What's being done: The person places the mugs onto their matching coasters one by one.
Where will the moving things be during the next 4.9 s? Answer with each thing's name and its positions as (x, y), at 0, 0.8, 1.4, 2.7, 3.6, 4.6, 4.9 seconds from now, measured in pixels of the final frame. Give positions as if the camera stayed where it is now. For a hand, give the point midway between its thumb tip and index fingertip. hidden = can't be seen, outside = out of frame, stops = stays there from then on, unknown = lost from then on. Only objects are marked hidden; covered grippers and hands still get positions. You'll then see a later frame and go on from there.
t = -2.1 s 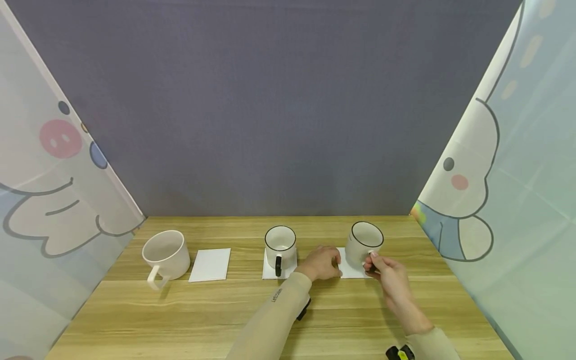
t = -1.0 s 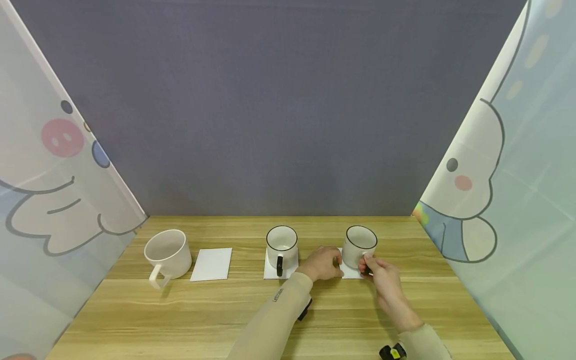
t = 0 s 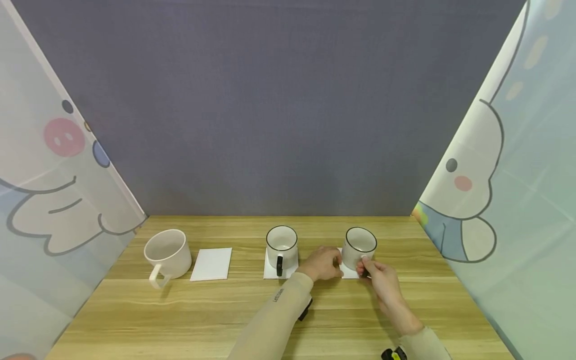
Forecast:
left hand: (343, 276) (340, 270) (340, 258) (303, 240) (254, 236) (209, 235) (196, 236)

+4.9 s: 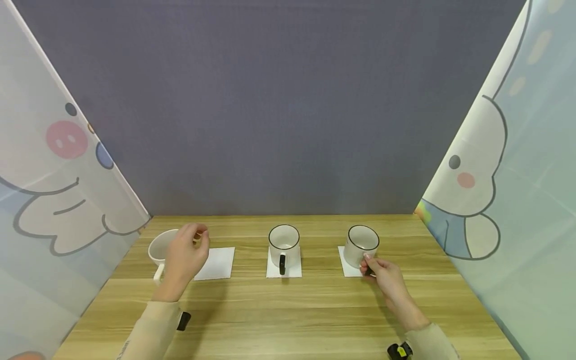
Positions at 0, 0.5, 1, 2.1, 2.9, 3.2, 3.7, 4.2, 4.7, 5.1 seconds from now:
left hand: (199, 236) (177, 239) (160, 248) (150, 271) (156, 275) stops
right hand: (367, 265) (367, 265) (367, 265) (367, 266) (368, 266) (368, 266) (375, 262) (367, 255) (346, 249) (337, 245)

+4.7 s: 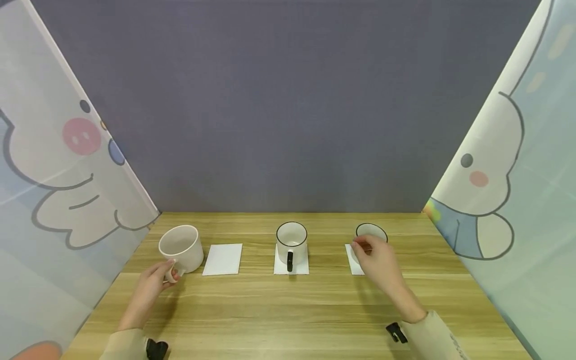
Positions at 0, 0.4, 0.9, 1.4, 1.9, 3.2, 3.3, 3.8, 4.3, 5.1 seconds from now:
right hand: (355, 247) (346, 243) (332, 238) (315, 233) (298, 235) (268, 229) (265, 229) (255, 226) (244, 227) (232, 234)

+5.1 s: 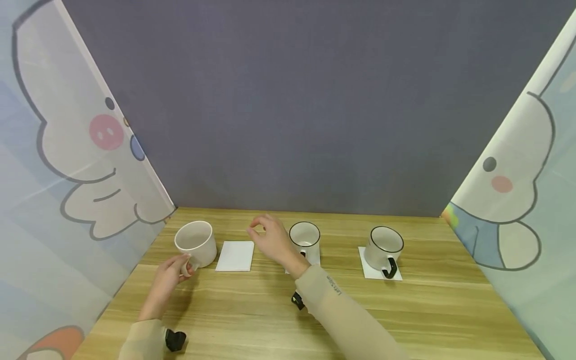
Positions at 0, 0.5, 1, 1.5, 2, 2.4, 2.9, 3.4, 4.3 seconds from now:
right hand: (245, 231) (243, 241) (243, 251) (245, 260) (245, 267) stops

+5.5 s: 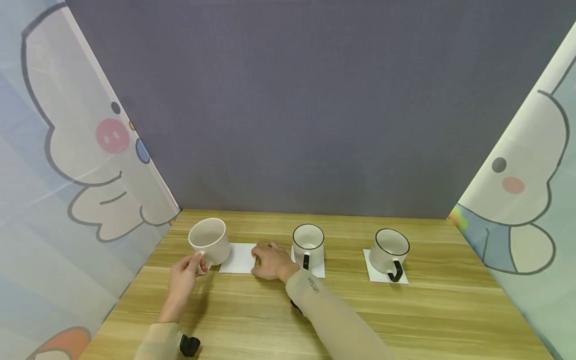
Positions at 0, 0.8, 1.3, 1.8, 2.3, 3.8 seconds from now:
large all-white mug: (210, 242) (219, 239) (228, 239) (231, 241) stops
left hand: (196, 263) (207, 260) (215, 259) (219, 261) stops

